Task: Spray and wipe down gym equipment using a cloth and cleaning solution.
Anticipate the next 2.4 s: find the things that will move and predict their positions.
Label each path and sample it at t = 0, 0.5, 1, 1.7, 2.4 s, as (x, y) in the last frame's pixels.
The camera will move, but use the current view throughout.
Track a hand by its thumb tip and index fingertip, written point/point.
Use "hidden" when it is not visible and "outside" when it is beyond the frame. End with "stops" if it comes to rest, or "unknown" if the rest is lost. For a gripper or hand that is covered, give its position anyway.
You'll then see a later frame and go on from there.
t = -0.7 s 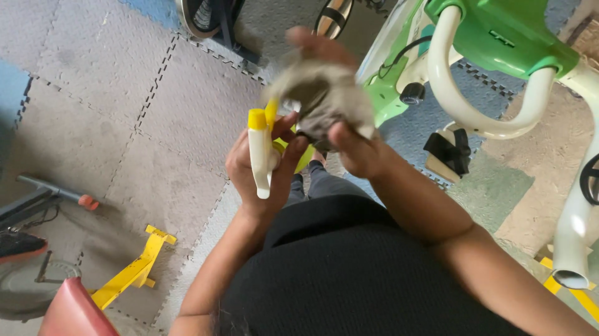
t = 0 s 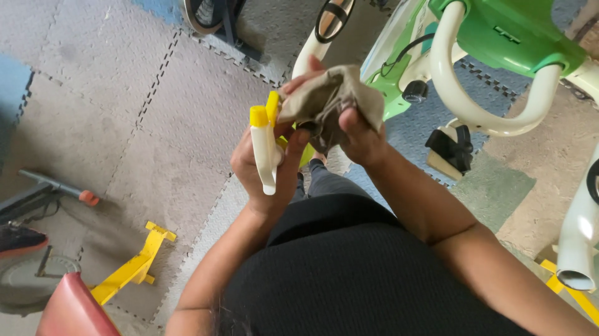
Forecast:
yellow and white spray bottle: (268, 146) (273, 149) (274, 153) (310, 177) (362, 174)
khaki cleaning cloth: (332, 103) (312, 24) (328, 75) (348, 134) (367, 128)
left hand: (306, 132)/(290, 117) (307, 133)/(293, 119) (313, 143)/(300, 122) (325, 179)/(324, 154) (362, 179)/(360, 158)
right hand: (338, 108)/(305, 74) (310, 42)/(316, 14) unknown

